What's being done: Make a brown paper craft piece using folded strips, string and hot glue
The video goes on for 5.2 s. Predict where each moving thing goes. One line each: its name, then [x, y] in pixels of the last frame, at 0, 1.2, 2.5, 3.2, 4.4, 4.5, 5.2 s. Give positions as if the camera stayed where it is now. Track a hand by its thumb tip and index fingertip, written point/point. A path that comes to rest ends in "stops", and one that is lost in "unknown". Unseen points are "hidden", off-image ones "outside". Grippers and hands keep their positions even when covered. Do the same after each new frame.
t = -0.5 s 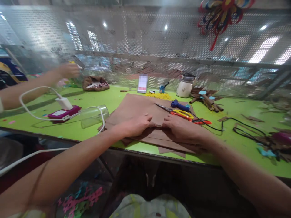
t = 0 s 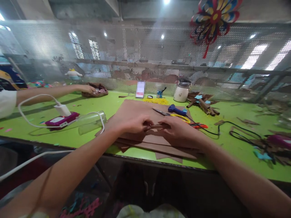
accordion-folded brown paper strip: [156, 127] [161, 124] [167, 113] [168, 114] [166, 117] stops
left hand: [149, 128]/[153, 130] [167, 127]/[167, 129] [166, 118]/[165, 124] [169, 119]/[168, 124] [167, 123]/[168, 124] [167, 121]/[168, 123] [165, 120]/[162, 125]
right hand: [162, 131]/[160, 128] [166, 125]/[163, 125] [165, 113]/[167, 113] [168, 109]/[171, 115] [162, 118]/[167, 113] [163, 116]/[168, 115] [171, 106]/[169, 112]

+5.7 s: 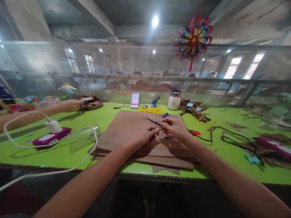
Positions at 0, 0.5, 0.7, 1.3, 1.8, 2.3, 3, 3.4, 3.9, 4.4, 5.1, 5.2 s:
accordion-folded brown paper strip: [160, 128] [160, 128] [161, 128] [160, 128] [161, 128] [160, 128] [158, 139] [158, 142] [148, 120] [144, 118] [135, 109] [132, 108]
scissors with red and yellow handles: [157, 123] [157, 123] [157, 123] [157, 123] [157, 123] [157, 123] [157, 123] [157, 123] [157, 123] [167, 128] [167, 117] [166, 117]
left hand: [162, 129]/[159, 136] [159, 135]/[163, 135] [160, 136]/[166, 134] [157, 131]/[163, 132] [161, 131]/[163, 134] [159, 130]/[160, 132] [159, 134]/[164, 138] [161, 139]/[161, 137] [151, 121]/[150, 118] [146, 118]/[145, 116] [136, 111]/[134, 109] [133, 109]/[131, 107]
right hand: [160, 124]/[159, 125] [166, 119]/[165, 119] [168, 119]/[166, 118] [167, 117]/[167, 118] [165, 120]/[163, 120] [163, 129]/[162, 125] [167, 132]/[163, 130] [165, 132]/[158, 127] [171, 118]/[170, 118] [174, 130]/[170, 126] [169, 126]/[166, 116] [168, 129]/[166, 119]

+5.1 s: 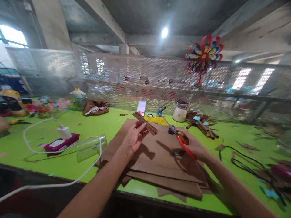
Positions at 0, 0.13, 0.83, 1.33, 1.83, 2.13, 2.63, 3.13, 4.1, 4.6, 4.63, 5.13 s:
accordion-folded brown paper strip: [145, 123] [142, 121] [145, 122] [145, 122] [146, 122] [147, 121] [147, 123] [148, 124] [148, 124] [150, 126] stops
scissors with red and yellow handles: [177, 134] [175, 132] [172, 133] [174, 136] [173, 136] [174, 137] [173, 136] [172, 137] stops
right hand: [178, 142]/[175, 131] [177, 146]/[175, 135] [174, 154]/[170, 141] [176, 157]/[173, 142] [176, 157]/[173, 144] stops

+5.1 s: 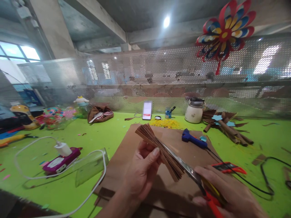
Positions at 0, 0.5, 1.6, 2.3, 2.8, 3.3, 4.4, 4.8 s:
accordion-folded brown paper strip: [159, 148] [160, 150] [164, 155] [169, 160] [172, 163] [173, 164] [162, 156] [182, 170]
scissors with red and yellow handles: [195, 176] [192, 173] [193, 175] [192, 174] [192, 171] [192, 171] [191, 170] [191, 169]
left hand: [159, 150]/[154, 134] [160, 154]/[155, 136] [165, 158]/[163, 148] [169, 164]/[167, 151] [171, 167]/[169, 156] [172, 169]/[170, 157] [166, 153]/[165, 150] [188, 178]/[186, 172]
right hand: [200, 192]/[194, 173] [199, 195]/[195, 168] [199, 195]/[194, 173] [196, 197]/[193, 175] [196, 192]/[191, 169] [198, 194]/[193, 170] unknown

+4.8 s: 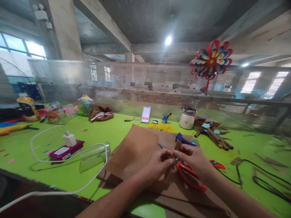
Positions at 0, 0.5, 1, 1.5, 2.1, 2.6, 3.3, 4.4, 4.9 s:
accordion-folded brown paper strip: [174, 157] [174, 154] [178, 154] [180, 156] [182, 149] [178, 149] [172, 153] [170, 154] [172, 172]
left hand: [178, 161]/[177, 160] [177, 158]/[176, 159] [178, 158]/[177, 162] [175, 158]/[182, 167] [173, 150]/[180, 149] [170, 149]/[172, 145] [173, 153]/[173, 146] [170, 148]/[174, 156] [177, 160]/[182, 171]
right hand: [174, 151]/[176, 157] [172, 153]/[173, 151] [188, 140]/[187, 141] [188, 158]/[178, 145] [188, 146]/[186, 145] [188, 147]/[185, 145] [175, 161]/[170, 161] [169, 168]/[169, 168] [185, 164]/[176, 152]

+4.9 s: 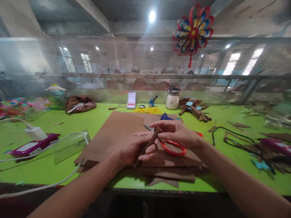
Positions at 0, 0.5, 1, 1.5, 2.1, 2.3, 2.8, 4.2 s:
accordion-folded brown paper strip: [147, 145] [150, 145] [142, 135] [138, 128] [140, 129] stops
scissors with red and yellow handles: [163, 140] [163, 140] [163, 140] [159, 135] [165, 128] [166, 128] [169, 129] [164, 124]
left hand: [153, 134]/[157, 143] [156, 133]/[159, 133] [149, 126]/[150, 123] [143, 122]/[145, 121] [147, 124]/[149, 123] [148, 126]/[150, 126] [150, 127]/[151, 131] [146, 124]/[149, 125]
right hand: [159, 136]/[152, 127] [157, 131]/[157, 132] [162, 134]/[163, 133] [167, 141]/[161, 131] [165, 141]/[162, 127] [165, 144]/[161, 127] [167, 144]/[164, 129] [167, 135]/[163, 121]

